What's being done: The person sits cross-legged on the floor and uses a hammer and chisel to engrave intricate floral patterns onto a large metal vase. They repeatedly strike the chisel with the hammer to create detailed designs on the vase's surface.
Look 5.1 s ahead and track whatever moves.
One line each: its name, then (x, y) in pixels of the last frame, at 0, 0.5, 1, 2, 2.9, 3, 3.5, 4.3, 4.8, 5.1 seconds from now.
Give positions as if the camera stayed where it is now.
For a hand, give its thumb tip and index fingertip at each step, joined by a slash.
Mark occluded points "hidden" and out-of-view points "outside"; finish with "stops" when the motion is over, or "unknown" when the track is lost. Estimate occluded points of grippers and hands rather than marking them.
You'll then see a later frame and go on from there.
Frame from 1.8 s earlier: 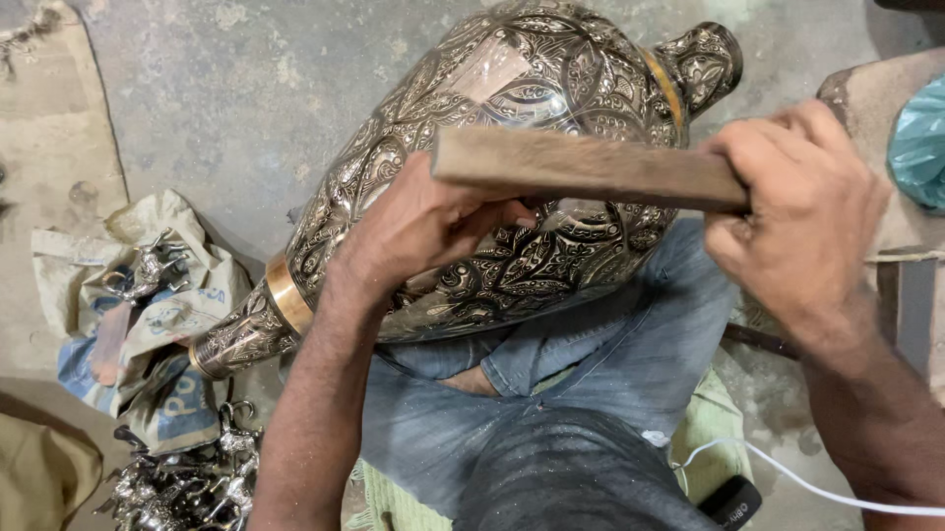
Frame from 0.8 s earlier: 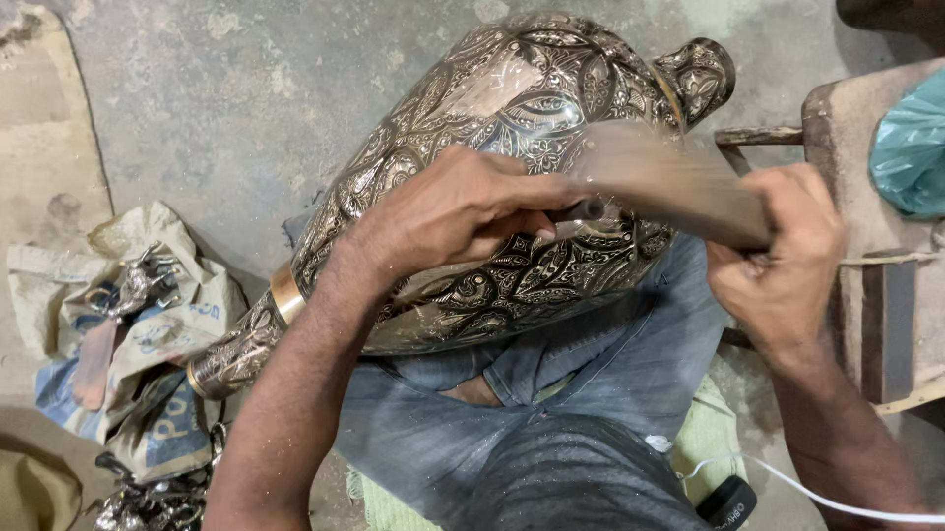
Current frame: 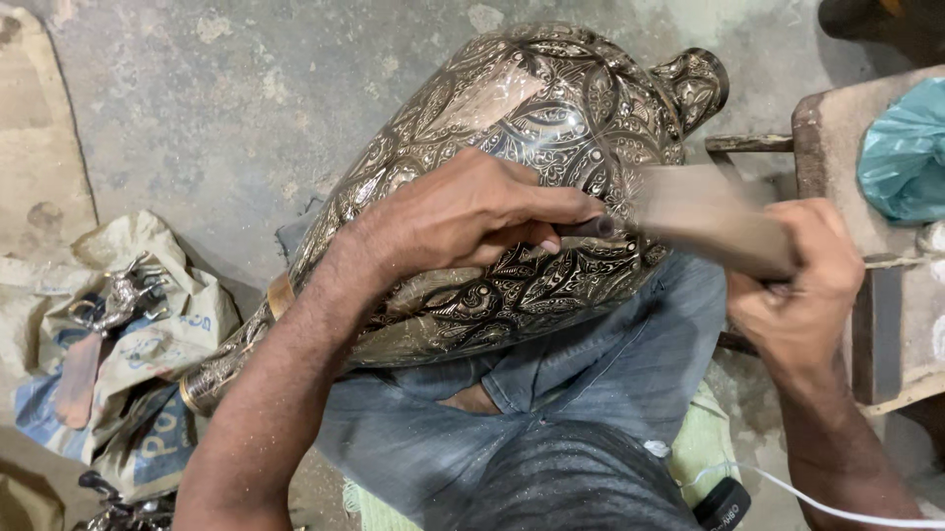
wooden mallet stick: (716, 224) (753, 238) (776, 226) (651, 140) (569, 149) (521, 121) (560, 145) (565, 118) (550, 151) (375, 147)
small steel chisel: (588, 227) (589, 227) (353, 197) (470, 210) (468, 205) (468, 205) (463, 209) (454, 215) (445, 218) (440, 220)
left hand: (532, 225)/(601, 207) (529, 226)/(593, 212) (386, 209)/(364, 179) (487, 224)/(469, 181) (484, 220)/(481, 200) (482, 218)/(470, 186) (487, 219)/(488, 204) (472, 223)/(456, 193) (458, 229)/(454, 215) (461, 235)/(446, 219)
right hand: (741, 251)/(759, 225) (764, 269)/(770, 245) (712, 276)/(727, 271) (772, 181)/(761, 136) (743, 124)/(684, 79) (744, 118)/(689, 75) (727, 127)/(692, 84) (711, 116)/(692, 84) (701, 112)/(659, 77) (616, 154)/(577, 115)

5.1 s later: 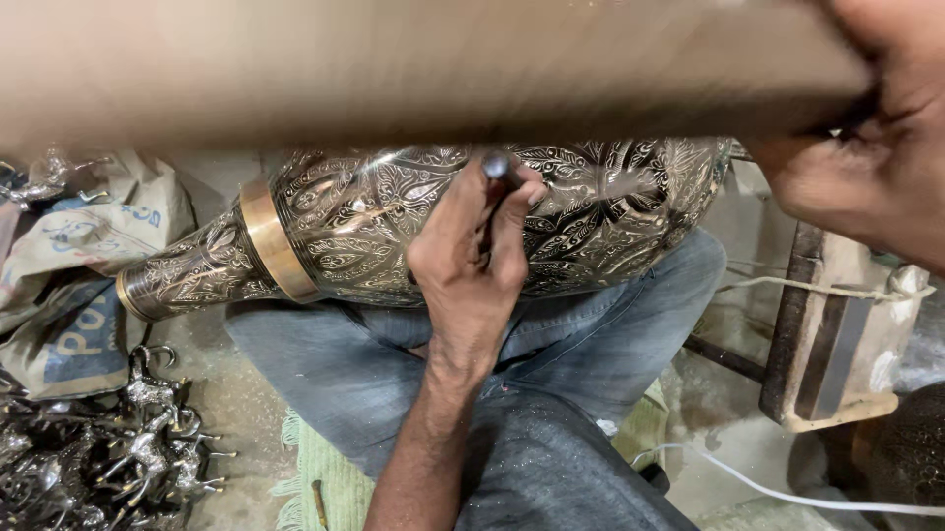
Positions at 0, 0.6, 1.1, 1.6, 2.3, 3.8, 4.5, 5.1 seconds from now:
wooden mallet stick: (443, 71) (528, 131) (523, 125) (558, 128) (578, 126) (735, 108) (702, 113) (649, 119)
small steel chisel: (499, 174) hidden hidden hidden hidden (554, 169) (512, 133) (526, 178)
left hand: (518, 196)/(507, 175) (512, 179)/(511, 153) (503, 171)/(516, 153) (519, 189)/(525, 170) (517, 182)/(535, 171) (521, 186)/(550, 157) (524, 146)/(521, 115) (534, 189)/(533, 149)
right hand: (719, 146)/(686, 93) (730, 141)/(713, 101) (729, 135)/(690, 65) (739, 114)/(712, 70) (747, 140)/(733, 97) (763, 191)/(761, 136) (764, 205)/(782, 166) (780, 169)/(782, 123)

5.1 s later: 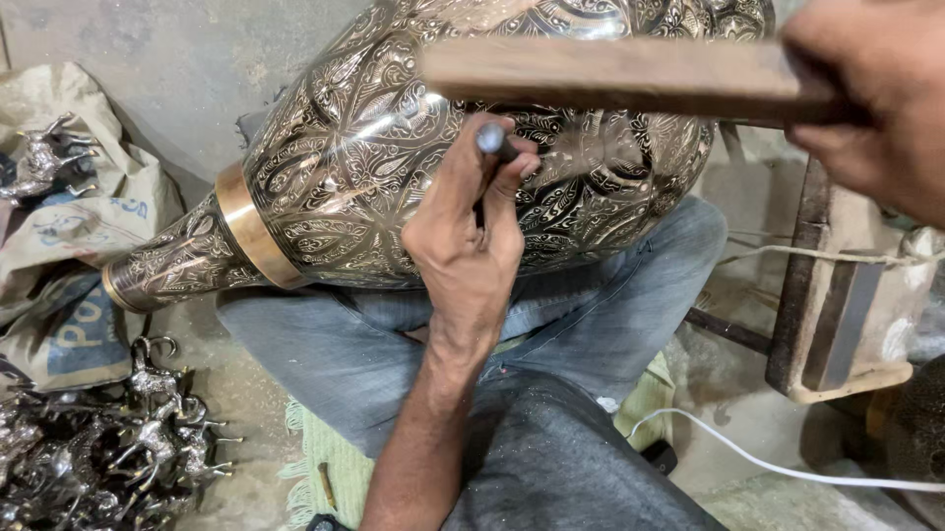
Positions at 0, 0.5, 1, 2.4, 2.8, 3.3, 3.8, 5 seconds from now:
wooden mallet stick: (635, 77) (768, 31) (504, 114) (616, 74) (693, 82) (724, 97) (712, 106) (716, 107)
small steel chisel: (498, 145) (497, 136) hidden (521, 130) (550, 99) (573, 121) (580, 124) (530, 87)
left hand: (509, 156)/(502, 113) (508, 155)/(494, 117) (502, 156)/(508, 146) (514, 151)/(523, 130) (531, 123)/(563, 69) (534, 136)/(587, 92) (536, 149)/(586, 103) (522, 100)/(557, 80)
right hand: (775, 122)/(776, 70) (772, 116)/(746, 70) (798, 102)/(750, 54) (771, 134)/(774, 85) (748, 180)/(776, 139) (749, 168)/(786, 130) (754, 178)/(780, 145) (791, 169)/(800, 140)

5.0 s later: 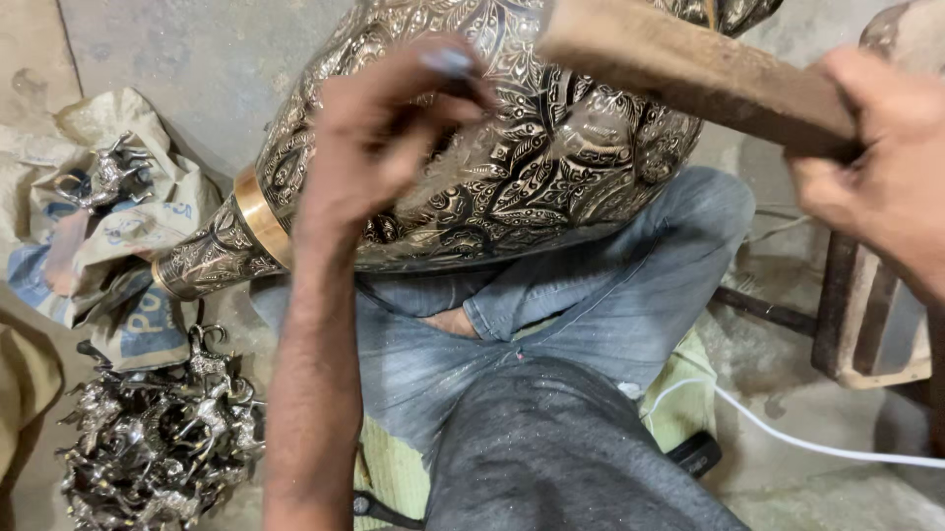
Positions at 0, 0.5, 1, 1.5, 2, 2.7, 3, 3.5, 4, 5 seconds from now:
wooden mallet stick: (701, 81) (587, 307) (573, 338) (723, 170) (743, 89) (697, 73) (628, 40) outside outside (527, 17)
small steel chisel: (461, 74) (88, 368) (172, 327) (255, 169) (370, 109) (437, 93) (441, 90) (443, 92) (454, 90) (461, 91)
left hand: (461, 88)/(479, 64) (140, 334)/(93, 336) (190, 323)/(164, 308) (286, 194)/(253, 139) (402, 148)/(373, 83) (445, 135)/(429, 65) (443, 132)/(440, 73) (427, 125)/(428, 62) (433, 127)/(442, 82) (440, 118)/(456, 77)
right hand: (791, 142)/(796, 108) (655, 340)/(633, 293) (631, 375)/(609, 326) (732, 270)/(739, 227) (772, 206)/(783, 166) (782, 156)/(774, 121) (758, 107)/(763, 61) (650, 62)/(676, 16) (649, 40)/(643, 1) (687, 81)/(665, 24)

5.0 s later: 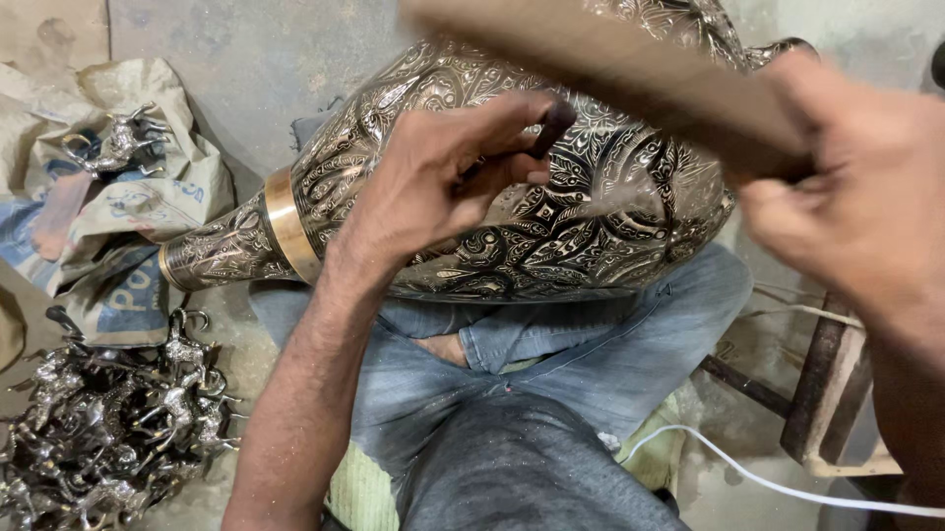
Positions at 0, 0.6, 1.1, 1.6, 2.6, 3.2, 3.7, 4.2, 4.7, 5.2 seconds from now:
wooden mallet stick: (620, 77) (703, 114) (808, 113) (700, 118) (682, 141) (755, 133) (760, 103) (673, 99) (849, 116) (873, 134)
small steel chisel: (549, 131) (557, 134) (569, 136) (573, 141) (572, 160) (567, 124) stops
left hand: (522, 152)/(549, 118) (531, 162)/(564, 108) (540, 157)/(571, 116) (539, 162)/(562, 133) (549, 168)/(590, 133) (541, 148)/(574, 93) (545, 150)/(574, 100) (546, 158)/(572, 113) (552, 159)/(584, 99) (550, 155)/(580, 108)
right hand: (757, 164)/(750, 112) (772, 199)/(744, 105) (723, 204)/(738, 134) (755, 216)/(768, 129) (741, 235)/(733, 146) (792, 223)/(801, 191) (784, 178)/(798, 143) (774, 182)/(782, 146) (753, 155)/(771, 164) (742, 177)/(763, 169)

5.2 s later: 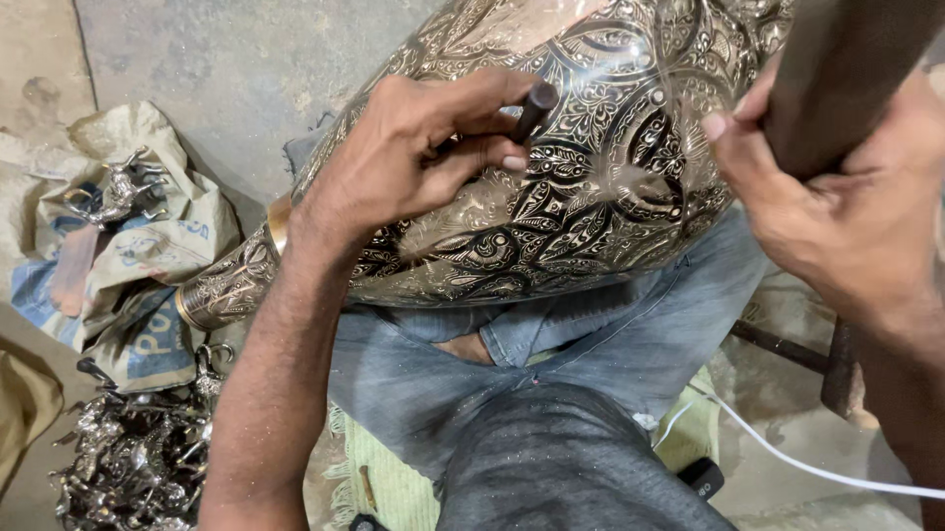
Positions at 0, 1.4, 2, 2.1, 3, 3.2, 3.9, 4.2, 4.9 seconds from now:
wooden mallet stick: (849, 74) (740, 101) (742, 128) (756, 145) (769, 208) (722, 194) (691, 148) (829, 161) (829, 134)
small steel chisel: (533, 114) (541, 130) (391, 38) (333, 51) (531, 195) (530, 202) (518, 202) (526, 194) (545, 205)
left hand: (516, 145)/(537, 92) (501, 150)/(545, 96) (402, 71)/(410, 48) (357, 79)/(345, 44) (488, 200)/(527, 176) (492, 212)/(525, 188) (504, 215)/(515, 190) (499, 212)/(516, 186) (506, 215)/(530, 187)
right hand: (716, 139)/(738, 128) (833, 160)/(831, 117) (812, 215)/(811, 183) (820, 236)/(821, 204) (721, 322)/(733, 293) (739, 300)/(761, 251) (767, 239)/(774, 195) (764, 236)/(773, 190) (790, 225)/(798, 183)

